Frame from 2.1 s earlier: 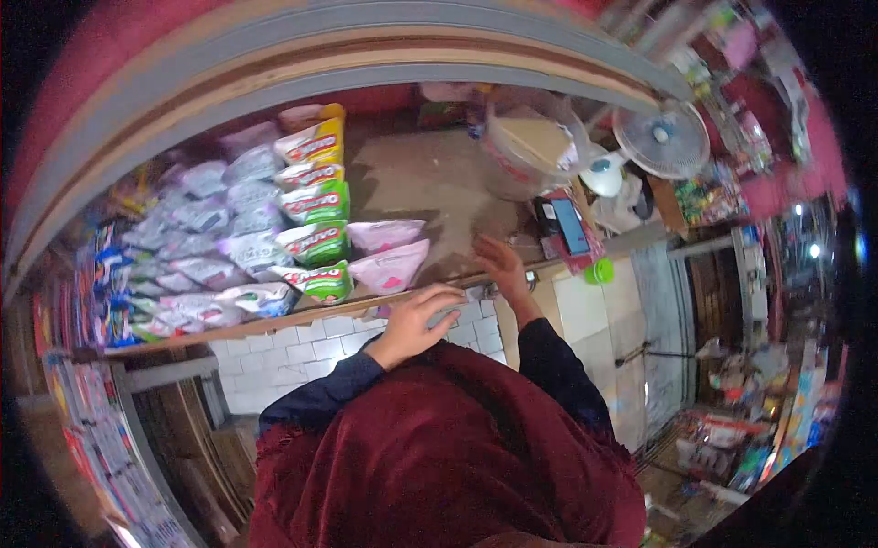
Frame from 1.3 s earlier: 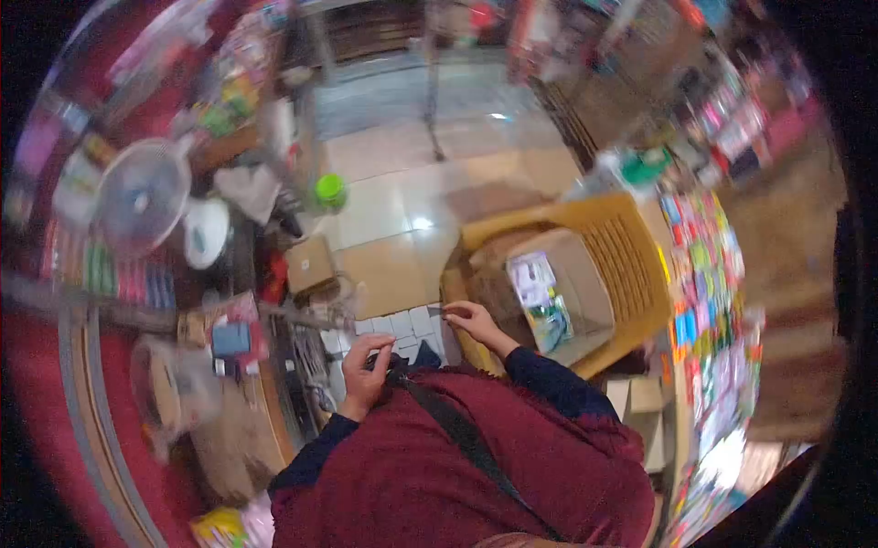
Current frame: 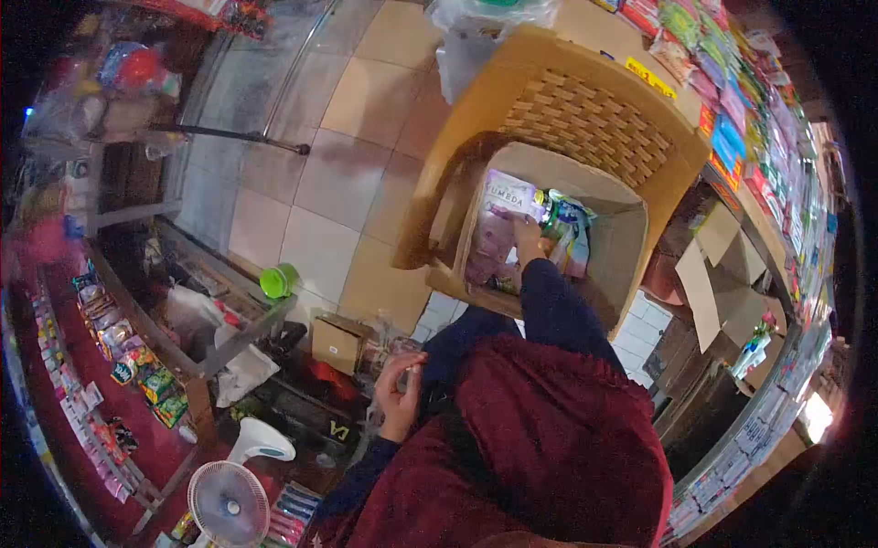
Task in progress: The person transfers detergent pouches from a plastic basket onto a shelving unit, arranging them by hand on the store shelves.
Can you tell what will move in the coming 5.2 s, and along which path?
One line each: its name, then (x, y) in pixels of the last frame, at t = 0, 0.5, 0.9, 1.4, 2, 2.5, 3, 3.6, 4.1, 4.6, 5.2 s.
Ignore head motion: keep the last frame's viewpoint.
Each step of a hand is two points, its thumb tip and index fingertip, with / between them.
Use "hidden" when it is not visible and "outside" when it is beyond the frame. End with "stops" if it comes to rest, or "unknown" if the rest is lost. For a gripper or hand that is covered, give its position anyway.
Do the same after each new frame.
purple Yumeda pouch: (502, 223) (512, 230) (539, 310) (409, 430) (371, 502) (317, 474) (352, 495) (363, 493) stops
purple Yumeda pouch: hidden hidden hidden (479, 436) (434, 526) (445, 504) (448, 514) (377, 517) (312, 509) (352, 502) (353, 500)
left hand: (415, 366)/(419, 361) (460, 329)/(465, 315) (503, 313)/(493, 275) (431, 418)/(416, 401) (453, 533)/(444, 529) (453, 509)/(450, 506) (454, 519)/(454, 514) (388, 519)/(388, 513) (368, 531)/(368, 531) (439, 524)/(444, 521) (428, 527)/(429, 526)
right hand: (511, 217)/(520, 217) (522, 235)/(521, 228) (574, 352)/(564, 352) (453, 422)/(442, 413) (371, 510)/(356, 499) (306, 474)/(301, 474) (344, 494)/(343, 495) (329, 517)/(330, 518) (304, 506)/(303, 499) (348, 498)/(348, 495) (343, 488)/(336, 492)

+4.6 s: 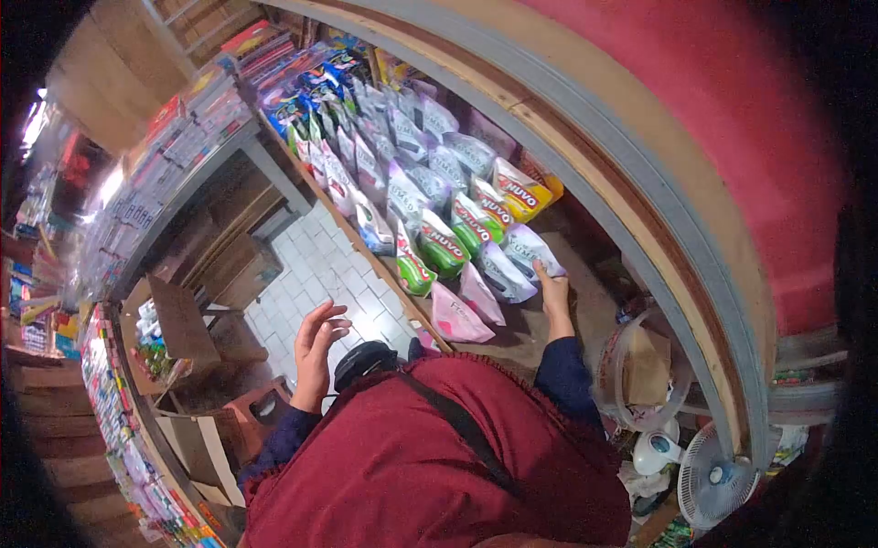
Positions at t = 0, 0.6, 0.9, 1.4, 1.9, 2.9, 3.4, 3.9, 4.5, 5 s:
purple Yumeda pouch: (532, 253) (532, 254) (527, 281) stops
purple Yumeda pouch: outside outside outside outside outside outside outside (357, 527) outside outside
purple Yumeda pouch: hidden hidden hidden hidden hidden hidden hidden hidden outside (362, 531)
left hand: (327, 324)/(331, 303) (359, 293)/(368, 273) (385, 287)/(402, 279) (388, 379)/(403, 385) (373, 498)/(381, 503) outside outside outside outside outside
right hand: (537, 263)/(539, 258) (537, 283)/(556, 266) (534, 376)/(559, 370) (402, 475)/(414, 478) (362, 519)/(370, 521) outside outside (351, 520)/(345, 518) outside (351, 529)/(349, 522)

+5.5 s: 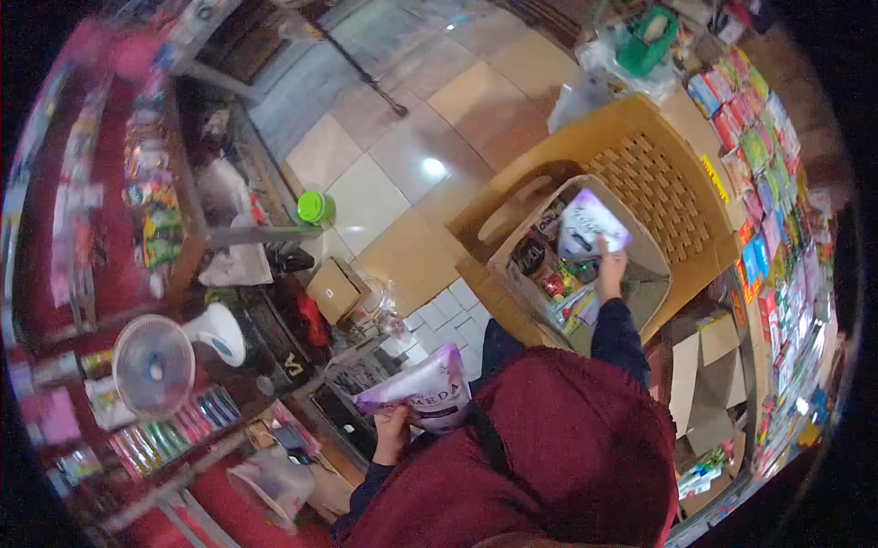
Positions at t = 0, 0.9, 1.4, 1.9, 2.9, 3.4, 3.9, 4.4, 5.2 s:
purple Yumeda pouch: (423, 393) outside outside outside outside outside outside outside hidden
purple Yumeda pouch: (590, 229) (327, 541) outside outside stops
left hand: (398, 408)/(396, 390) outside outside outside outside outside outside outside outside/(457, 547)
right hand: (599, 238)/(601, 234) (315, 536)/(309, 527) (314, 542)/(312, 537) outside/(331, 543) (302, 542)/(298, 536) (321, 544)/(321, 543) (318, 538)/(312, 537) (330, 529)/(323, 522) (537, 448)/(533, 440)

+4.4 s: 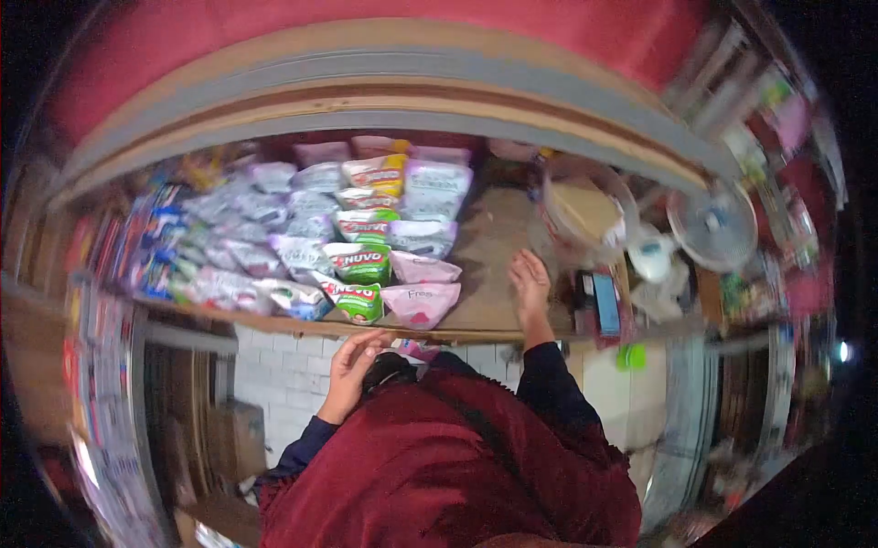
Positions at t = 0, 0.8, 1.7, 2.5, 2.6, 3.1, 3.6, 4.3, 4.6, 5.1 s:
white and red Giv pouch: hidden hidden hidden hidden hidden (514, 545) outside (527, 540) (524, 538) (518, 538)
light blue and pink pouch: hidden hidden hidden hidden hidden outside outside outside outside (539, 541)
left hand: (373, 350)/(380, 333) (470, 478)/(481, 478) outside outside outside outside outside (529, 540)/(531, 537) (526, 536)/(528, 535) (523, 534)/(525, 532)
right hand: (520, 264)/(522, 252) (501, 532)/(506, 529) (509, 547)/(511, 546) outside outside outside outside (487, 547)/(484, 547) outside outside

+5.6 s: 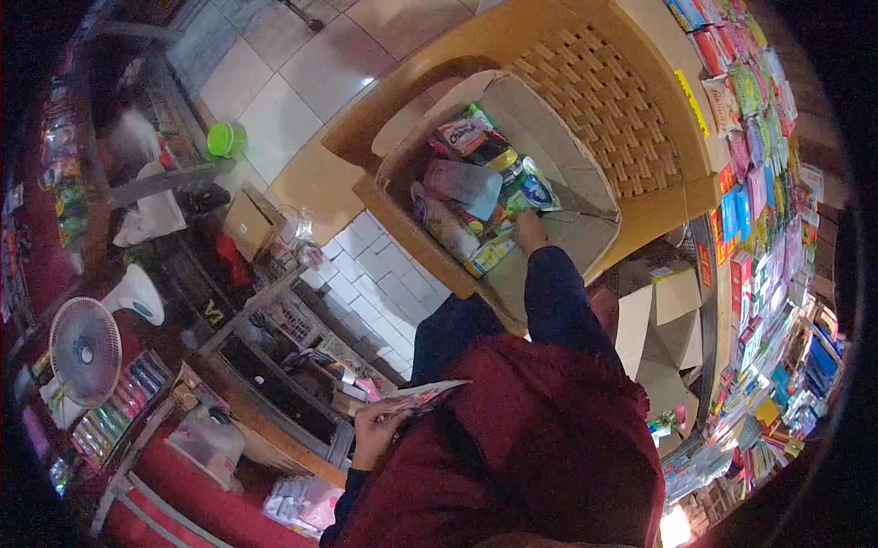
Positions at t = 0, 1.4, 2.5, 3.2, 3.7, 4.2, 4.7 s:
white and red Giv pouch: (416, 400) (304, 485) (291, 479) (292, 479) (288, 481) (290, 486) (293, 489)
yellow and white pouch: (492, 251) (228, 493) (258, 477) (262, 468) (265, 467) (268, 470) (259, 464)
left hand: (408, 413)/(405, 404) (300, 521)/(298, 514) (291, 504)/(289, 500) (289, 505)/(281, 500) (284, 504)/(280, 502) (281, 508)/(274, 503) (238, 497)/(222, 492)
right hand: (517, 223)/(517, 217) (214, 492)/(211, 492) (257, 495)/(254, 493) (249, 487)/(249, 483) (255, 489)/(254, 486) (256, 490)/(253, 491) (259, 431)/(241, 428)

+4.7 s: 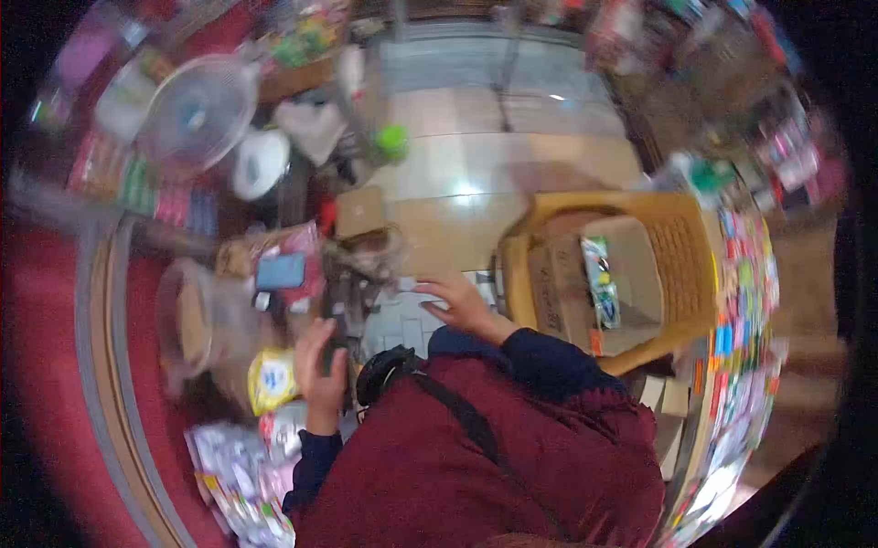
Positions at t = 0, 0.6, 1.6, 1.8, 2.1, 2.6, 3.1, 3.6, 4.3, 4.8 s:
light blue and pink pouch: hidden (585, 269) (642, 232) (631, 198) (473, 202) (270, 313) (254, 330) (258, 349) (331, 302) hidden
left hand: (343, 351)/(330, 330) (604, 288)/(614, 278) (585, 262)/(588, 251) (568, 247)/(555, 212) (438, 239)/(427, 221) (266, 338)/(299, 309) (298, 358)/(317, 350) (305, 355)/(321, 347) (459, 251)/(472, 259) (579, 258)/(576, 274)
right hand: (429, 307)/(419, 291) (614, 307)/(614, 306) (655, 241)/(652, 241) (648, 204)/(643, 199) (517, 192)/(506, 177) (271, 283)/(252, 287) (261, 316)/(259, 306) (265, 334)/(259, 333) (632, 255)/(632, 250) (591, 299)/(595, 299)

